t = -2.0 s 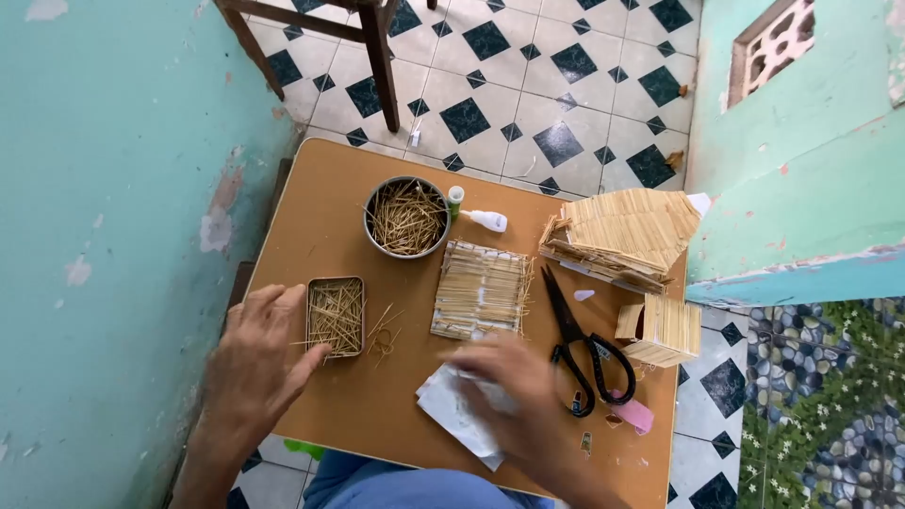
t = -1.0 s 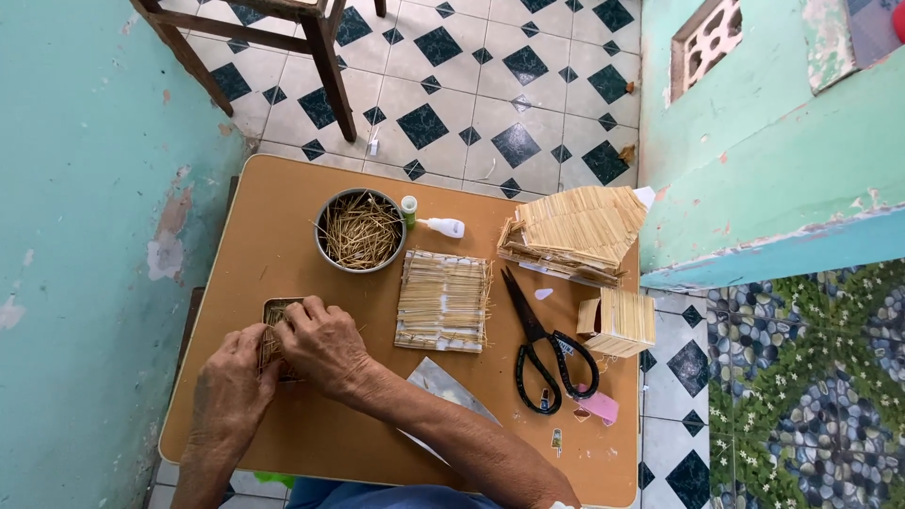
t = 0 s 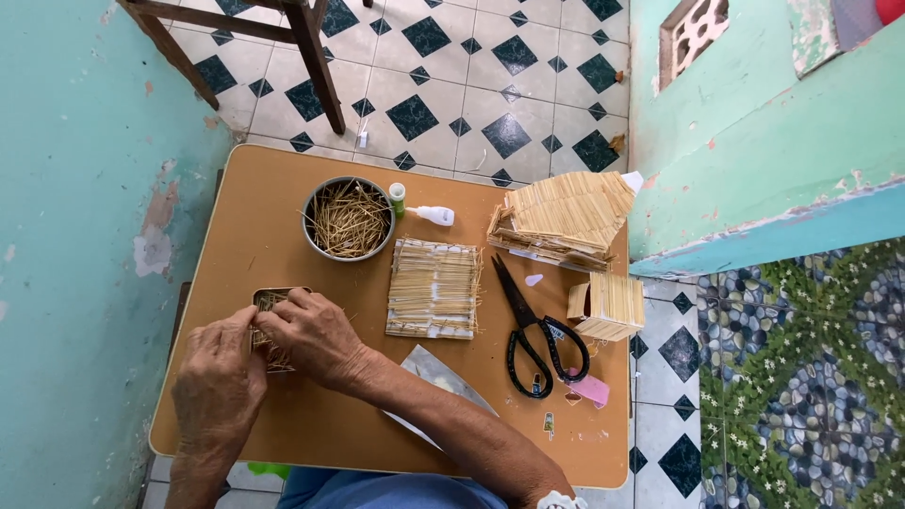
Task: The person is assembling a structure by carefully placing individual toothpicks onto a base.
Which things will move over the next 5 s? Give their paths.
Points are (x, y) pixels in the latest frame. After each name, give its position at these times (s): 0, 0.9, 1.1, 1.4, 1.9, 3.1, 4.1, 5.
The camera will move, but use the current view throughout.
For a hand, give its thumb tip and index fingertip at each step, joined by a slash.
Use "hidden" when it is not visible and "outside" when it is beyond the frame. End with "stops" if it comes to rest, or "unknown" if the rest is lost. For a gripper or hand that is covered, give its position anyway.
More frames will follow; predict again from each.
thin wooden toothpick: hidden (258, 330) (264, 331) (354, 328) (443, 318) (452, 309) stops
left hand: (260, 350)/(248, 307) (247, 341)/(240, 327) (253, 340)/(247, 332) (340, 338)/(340, 333) (416, 322)/(430, 322) (421, 314)/(430, 313) (425, 325)/(433, 327) (426, 326)/(432, 329)
right hand: (273, 321)/(262, 316) (286, 315)/(289, 324) (282, 321)/(291, 326) (373, 320)/(374, 316) (459, 317)/(463, 319) (480, 324)/(472, 312) (464, 334)/(473, 288) (467, 335)/(468, 290)

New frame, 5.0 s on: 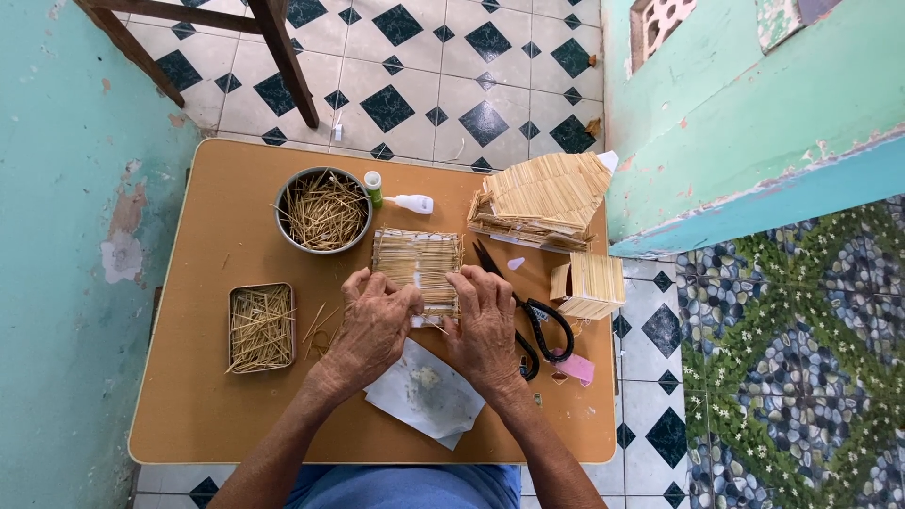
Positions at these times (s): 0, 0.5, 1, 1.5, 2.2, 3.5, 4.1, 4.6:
right hand: (450, 320)/(448, 274) (456, 323)/(450, 280) (443, 303)/(439, 303) (443, 295)/(438, 284) (450, 297)/(439, 289) (448, 304)/(436, 288) (450, 307)/(434, 297) (451, 316)/(428, 298)

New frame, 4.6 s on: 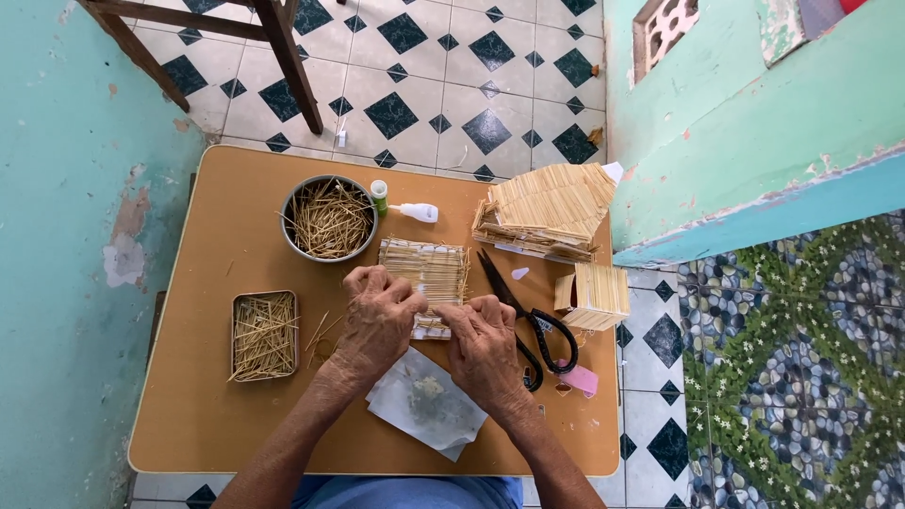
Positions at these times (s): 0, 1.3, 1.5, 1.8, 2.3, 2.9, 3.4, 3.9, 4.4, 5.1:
thin wooden toothpick: (430, 310) (422, 316) (420, 317) (418, 321) (416, 324) (413, 329) (413, 328) (414, 328) stops
left hand: (414, 307)/(418, 314) (402, 325)/(408, 326) (401, 326)/(408, 327) (399, 326)/(406, 327) (398, 345)/(408, 331) (404, 339)/(404, 331) stops
right hand: (456, 328)/(433, 309) (434, 332)/(419, 315) (432, 329)/(417, 316) (419, 334)/(419, 325) (419, 327)/(420, 328) (415, 327)/(418, 330) (417, 328)/(416, 331) (421, 329)/(419, 327) (432, 335)/(423, 314) (439, 338)/(428, 319)

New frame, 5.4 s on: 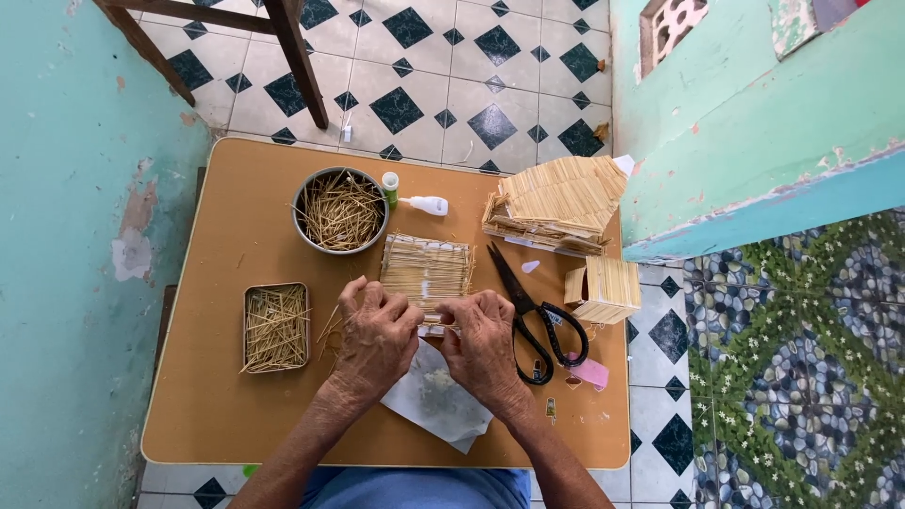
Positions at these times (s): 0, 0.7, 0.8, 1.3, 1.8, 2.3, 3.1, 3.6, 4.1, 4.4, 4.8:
left hand: (413, 330)/(411, 329) (413, 331)/(412, 328) (412, 328)/(417, 319) (411, 325)/(416, 322) (408, 326)/(415, 321) (411, 326)/(415, 323) (411, 326)/(412, 324) (411, 325)/(412, 323) (402, 329)/(415, 318) (400, 324)/(414, 315) (397, 323)/(416, 307)

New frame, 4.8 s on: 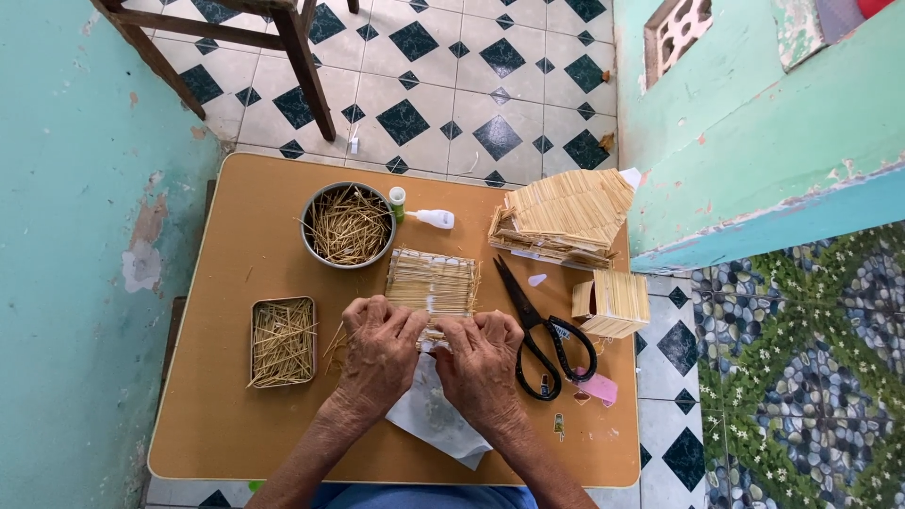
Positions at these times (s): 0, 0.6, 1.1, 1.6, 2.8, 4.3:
left hand: (403, 337)/(423, 322) (409, 336)/(431, 302) (408, 345)/(427, 309) (412, 342)/(412, 336) (414, 334)/(415, 329) (416, 338)/(420, 341)
right hand: (445, 343)/(439, 328) (428, 336)/(425, 328) (425, 333)/(427, 334) (425, 335)/(426, 338) (424, 336)/(427, 335) (462, 342)/(445, 328)

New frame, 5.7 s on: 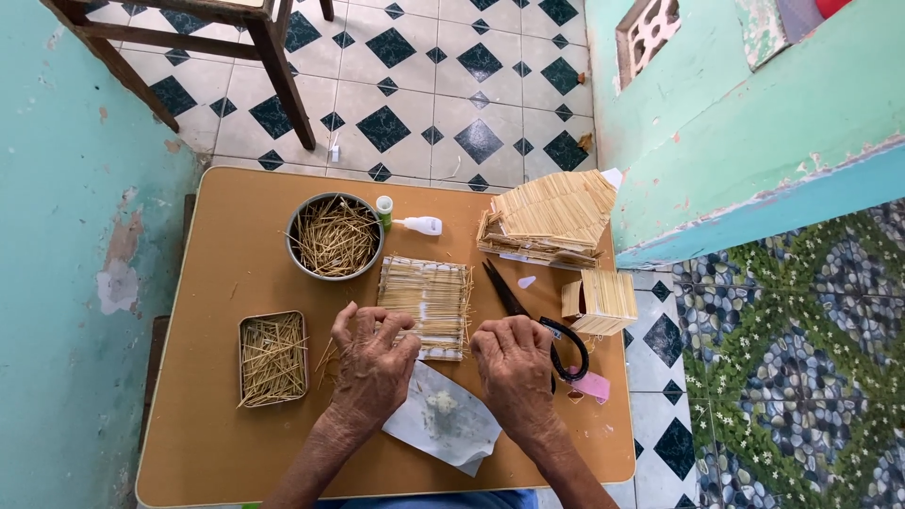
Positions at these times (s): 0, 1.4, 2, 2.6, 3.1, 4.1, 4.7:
thin wooden toothpick: (440, 339) (439, 339) (442, 340) (434, 338) (433, 338) (456, 337) (460, 347)
left hand: (409, 346)/(413, 350) (409, 347)/(414, 351) (412, 349)/(414, 350) (414, 344)/(414, 348) (414, 345)/(413, 347) (424, 359)/(425, 333) (451, 352)/(448, 350)
right hand: (478, 338)/(476, 343) (479, 346)/(469, 344) (471, 345)/(475, 347) (451, 339)/(451, 330) (449, 341)/(450, 341) (488, 338)/(486, 334) (477, 344)/(476, 344)

